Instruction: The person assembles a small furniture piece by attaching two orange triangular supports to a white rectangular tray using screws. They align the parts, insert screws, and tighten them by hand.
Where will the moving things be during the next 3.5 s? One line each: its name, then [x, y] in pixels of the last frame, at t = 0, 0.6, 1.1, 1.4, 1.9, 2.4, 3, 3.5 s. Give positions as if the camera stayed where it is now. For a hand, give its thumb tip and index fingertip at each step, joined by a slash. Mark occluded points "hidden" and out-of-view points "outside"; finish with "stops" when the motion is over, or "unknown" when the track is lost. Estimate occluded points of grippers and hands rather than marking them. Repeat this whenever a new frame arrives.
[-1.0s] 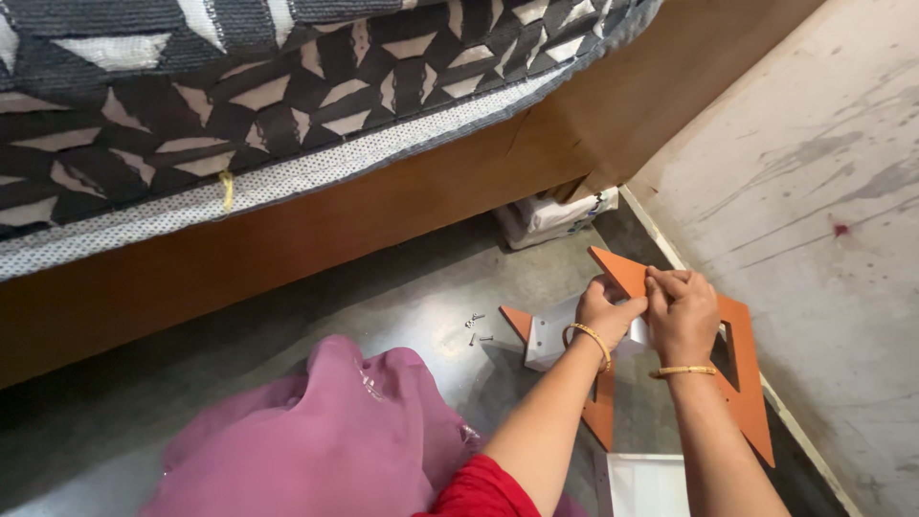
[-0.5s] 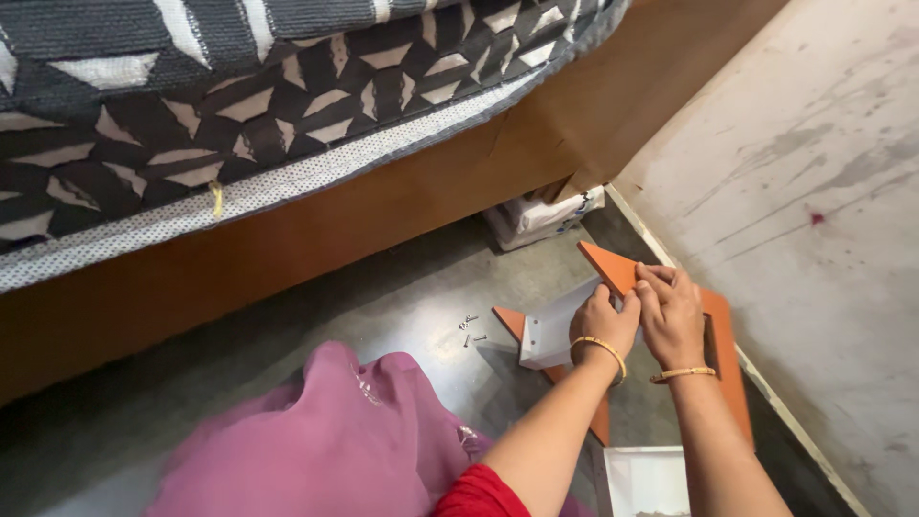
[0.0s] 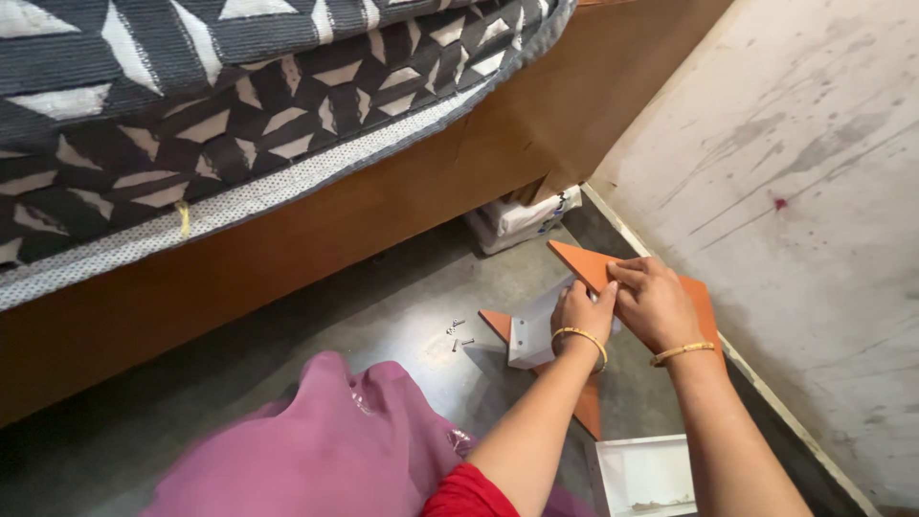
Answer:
white tray with orange triangular supports: [577, 319] [570, 319] [574, 314] [598, 280] [618, 267] [608, 291] [604, 312] [603, 316]
left hand: [616, 284]/[591, 287] [615, 271]/[592, 280] [620, 262]/[604, 278] [691, 256]/[665, 264] [722, 317]/[701, 315] [691, 362]/[673, 358] [671, 397]/[664, 392] [666, 404]/[659, 393]
right hand: [617, 284]/[613, 267] [625, 287]/[611, 264] [641, 297]/[628, 272] [695, 286]/[698, 266] [715, 330]/[718, 315] [676, 378]/[681, 363] [662, 409]/[667, 394] [659, 413]/[662, 402]

